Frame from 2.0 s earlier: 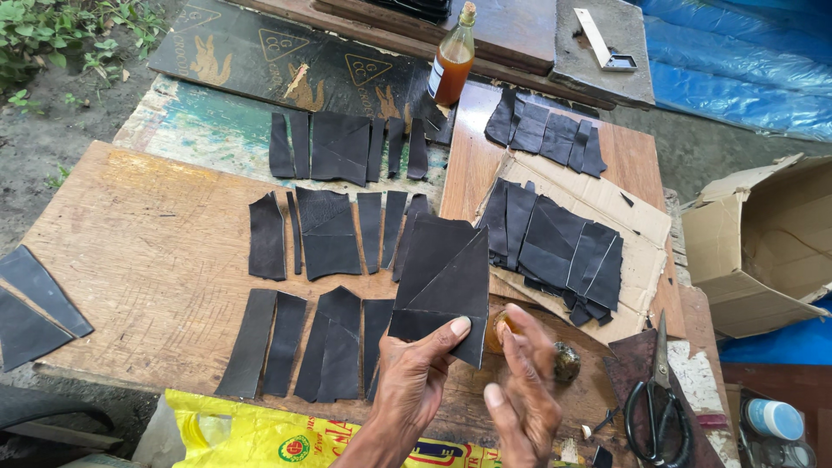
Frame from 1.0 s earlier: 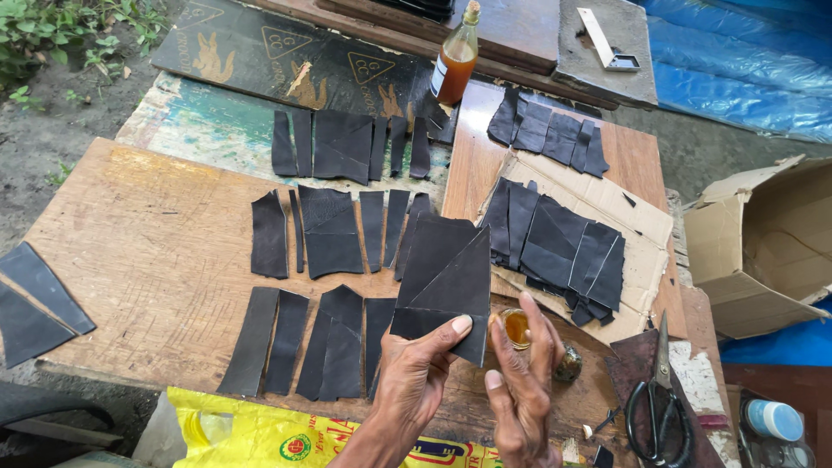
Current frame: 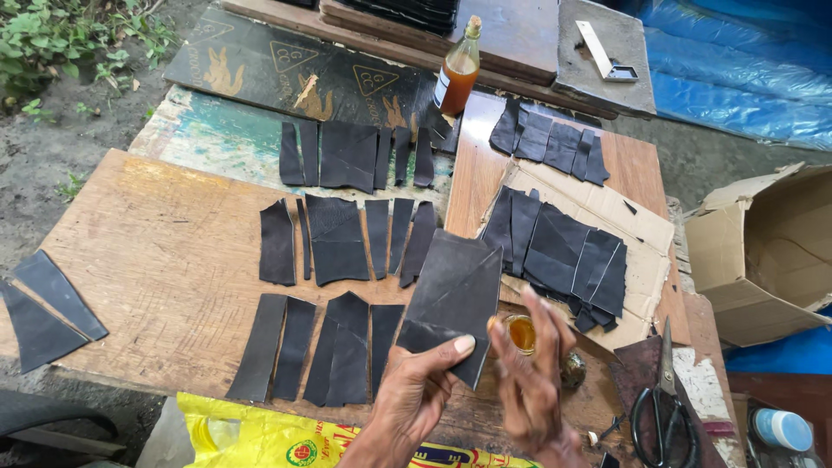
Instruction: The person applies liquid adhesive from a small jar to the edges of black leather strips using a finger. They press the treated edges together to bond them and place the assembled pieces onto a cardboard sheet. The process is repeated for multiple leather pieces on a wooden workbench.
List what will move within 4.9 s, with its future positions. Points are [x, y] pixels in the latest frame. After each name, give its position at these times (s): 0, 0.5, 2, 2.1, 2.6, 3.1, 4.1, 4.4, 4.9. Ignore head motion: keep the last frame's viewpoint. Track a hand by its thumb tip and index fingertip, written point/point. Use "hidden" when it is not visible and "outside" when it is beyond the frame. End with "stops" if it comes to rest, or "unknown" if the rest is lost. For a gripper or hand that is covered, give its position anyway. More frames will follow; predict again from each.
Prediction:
wide black patchwork leather piece: [452, 302] [450, 318] [150, 261] [146, 259] [131, 254] [128, 268] stops
black leather strip: [594, 264] [594, 264] [594, 264] [594, 264] [594, 264] [594, 264] [594, 264] [610, 270] [544, 278]
left hand: [460, 344]/[462, 334] [455, 363]/[449, 327] [183, 284]/[176, 278] [177, 283]/[172, 278] [159, 280]/[160, 278] [183, 309]/[207, 297] [588, 268]/[623, 230] [603, 243]/[643, 215] [533, 265]/[539, 240]
right hand: [507, 360]/[494, 330] [522, 310]/[557, 240] [240, 284]/[225, 202] [241, 289]/[228, 206] [256, 287]/[250, 205] [350, 270]/[362, 197] [614, 293]/[683, 255] [615, 295]/[679, 253] [621, 298]/[652, 263]

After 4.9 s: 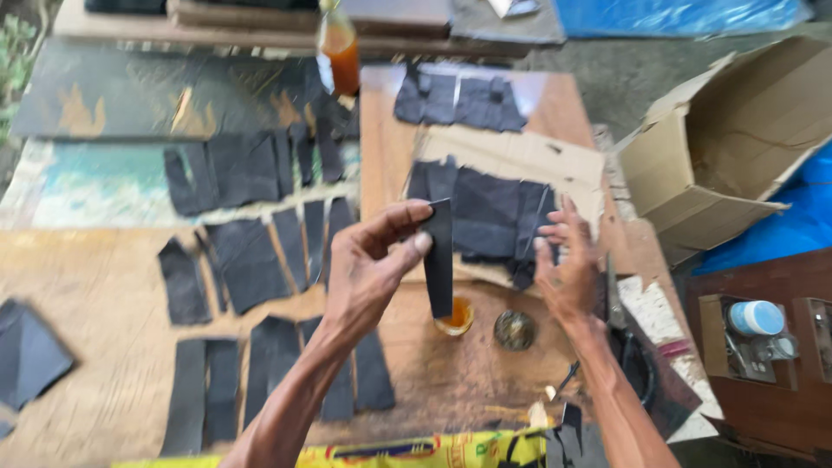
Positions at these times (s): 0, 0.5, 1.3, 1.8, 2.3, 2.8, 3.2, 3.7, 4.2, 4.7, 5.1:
black leather strip: [439, 257] [390, 395] [411, 384] [414, 380] [410, 367] [405, 354] [404, 354] [391, 342] [394, 350] [418, 384] [389, 302]
left hand: [423, 247]/[426, 218] [382, 369]/[379, 328] [405, 386]/[398, 317] [409, 382]/[403, 316] [410, 376]/[397, 303] [414, 388]/[388, 291] [415, 396]/[387, 290] [408, 381]/[367, 281] [404, 394]/[377, 286] [411, 404]/[404, 313] [385, 307]/[375, 262]
right hand: [540, 250]/[559, 208] [479, 340]/[445, 326] [453, 348]/[441, 315] [440, 359]/[431, 309] [435, 392]/[424, 333] [437, 412]/[430, 369] [435, 416]/[428, 364] [435, 437]/[430, 391] [443, 418]/[421, 369] [471, 333]/[449, 306] [487, 342]/[459, 333]

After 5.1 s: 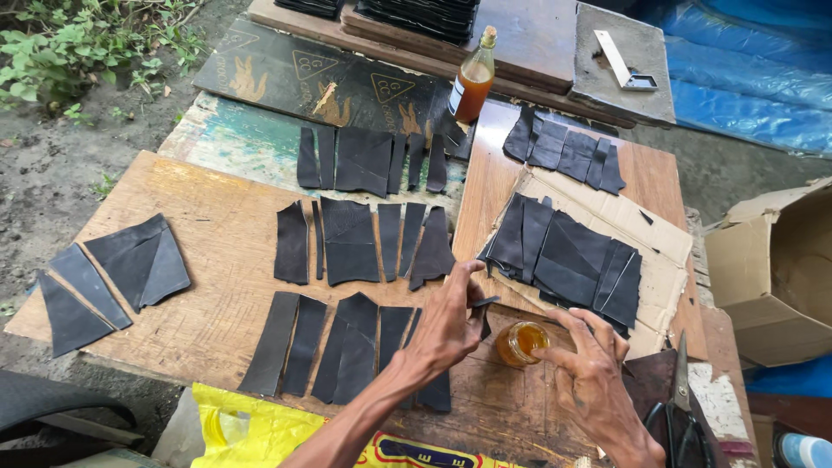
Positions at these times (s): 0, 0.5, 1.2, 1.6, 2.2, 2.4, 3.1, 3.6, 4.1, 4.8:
black leather strip: [481, 307] [471, 300] [506, 385] [511, 387] [508, 372] [505, 365] [501, 347] [497, 337] [499, 342] [480, 339]
left hand: [476, 310]/[479, 267] [450, 322]/[431, 285] [506, 400]/[513, 347] [513, 402]/[519, 335] [511, 388]/[512, 320] [510, 380]/[506, 314] [510, 385]/[488, 295] [507, 374]/[481, 283] [505, 381]/[489, 292] [490, 385]/[476, 293]
right hand: [562, 371]/[535, 355] [572, 351]/[575, 325] [538, 364]/[573, 319] [537, 371]/[540, 332] [531, 394]/[526, 357] [528, 400]/[523, 366] [527, 412]/[521, 381] [540, 427]/[527, 376] [540, 413]/[521, 364] [537, 374]/[560, 311]

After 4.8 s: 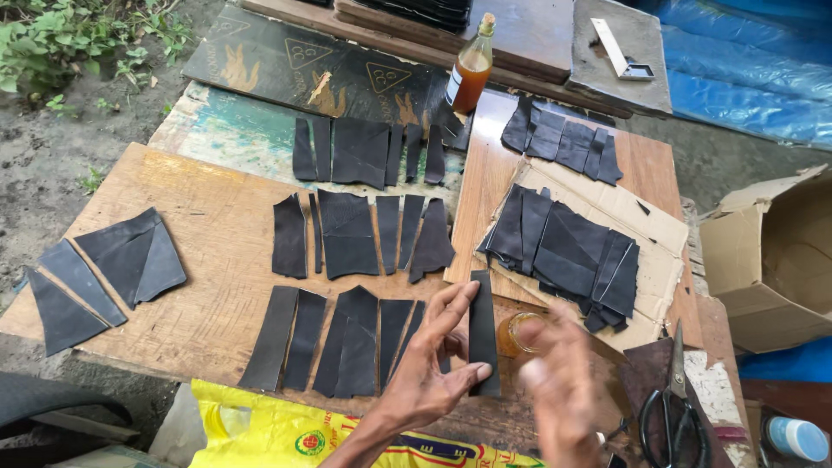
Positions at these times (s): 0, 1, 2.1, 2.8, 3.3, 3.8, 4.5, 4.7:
black leather strip: [482, 333] [184, 234] [173, 238] [164, 231] [164, 231] [201, 238] [194, 243] [195, 242]
left hand: [491, 379]/[477, 287] [215, 278]/[202, 299] [200, 288]/[194, 310] [236, 261]/[189, 217] [163, 300]/[137, 291] [160, 208]/[154, 161] [170, 196]/[182, 172] [166, 198]/[183, 172]
right hand: [538, 367]/[559, 305] [214, 175]/[203, 94] [247, 244]/[194, 182] [289, 223]/[247, 158] [240, 220]/[236, 165] [238, 252]/[202, 170] [196, 254]/[204, 169] [194, 252]/[204, 170]

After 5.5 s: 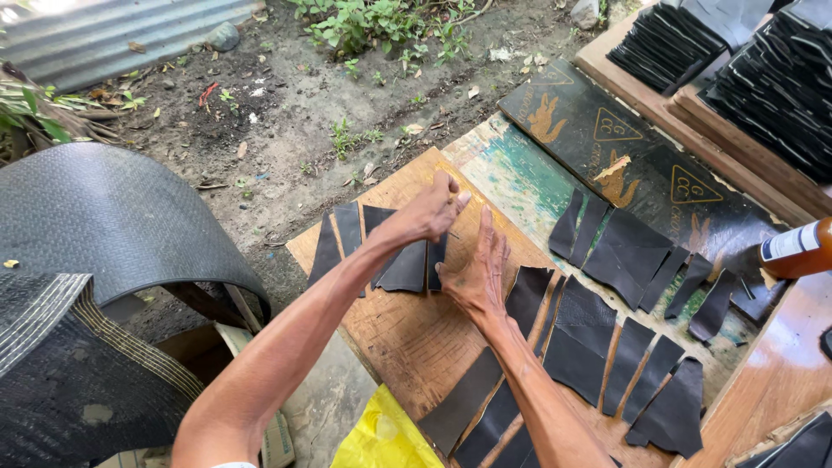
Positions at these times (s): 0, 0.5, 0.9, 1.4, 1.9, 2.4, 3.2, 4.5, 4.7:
left hand: [464, 196]/[450, 193] [478, 203]/[463, 202] [445, 180]/[450, 182] outside outside outside outside outside outside
right hand: [440, 267]/[490, 206] [656, 315]/[695, 261] outside outside outside outside outside outside outside

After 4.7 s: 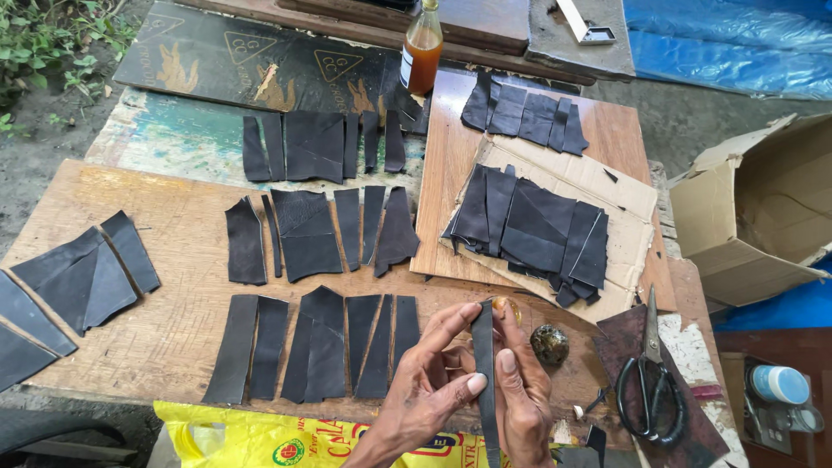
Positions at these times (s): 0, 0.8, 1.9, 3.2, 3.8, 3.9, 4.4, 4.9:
narrow tapered black leather strip: [485, 380] [489, 377] [479, 352] [464, 311] [472, 325] [470, 318] [495, 372] [469, 347]
left hand: [486, 382]/[477, 308] [488, 377]/[481, 301] [484, 372]/[457, 280] [479, 361]/[455, 280] [483, 371]/[461, 286] [483, 372]/[459, 285] [494, 427]/[493, 331] [461, 357]/[441, 309]
right hand: [510, 353]/[505, 310] [515, 355]/[505, 311] [505, 402]/[493, 335] [480, 388]/[492, 359] [525, 392]/[494, 345] [523, 402]/[492, 349] [540, 344]/[514, 291] [530, 345]/[502, 320]

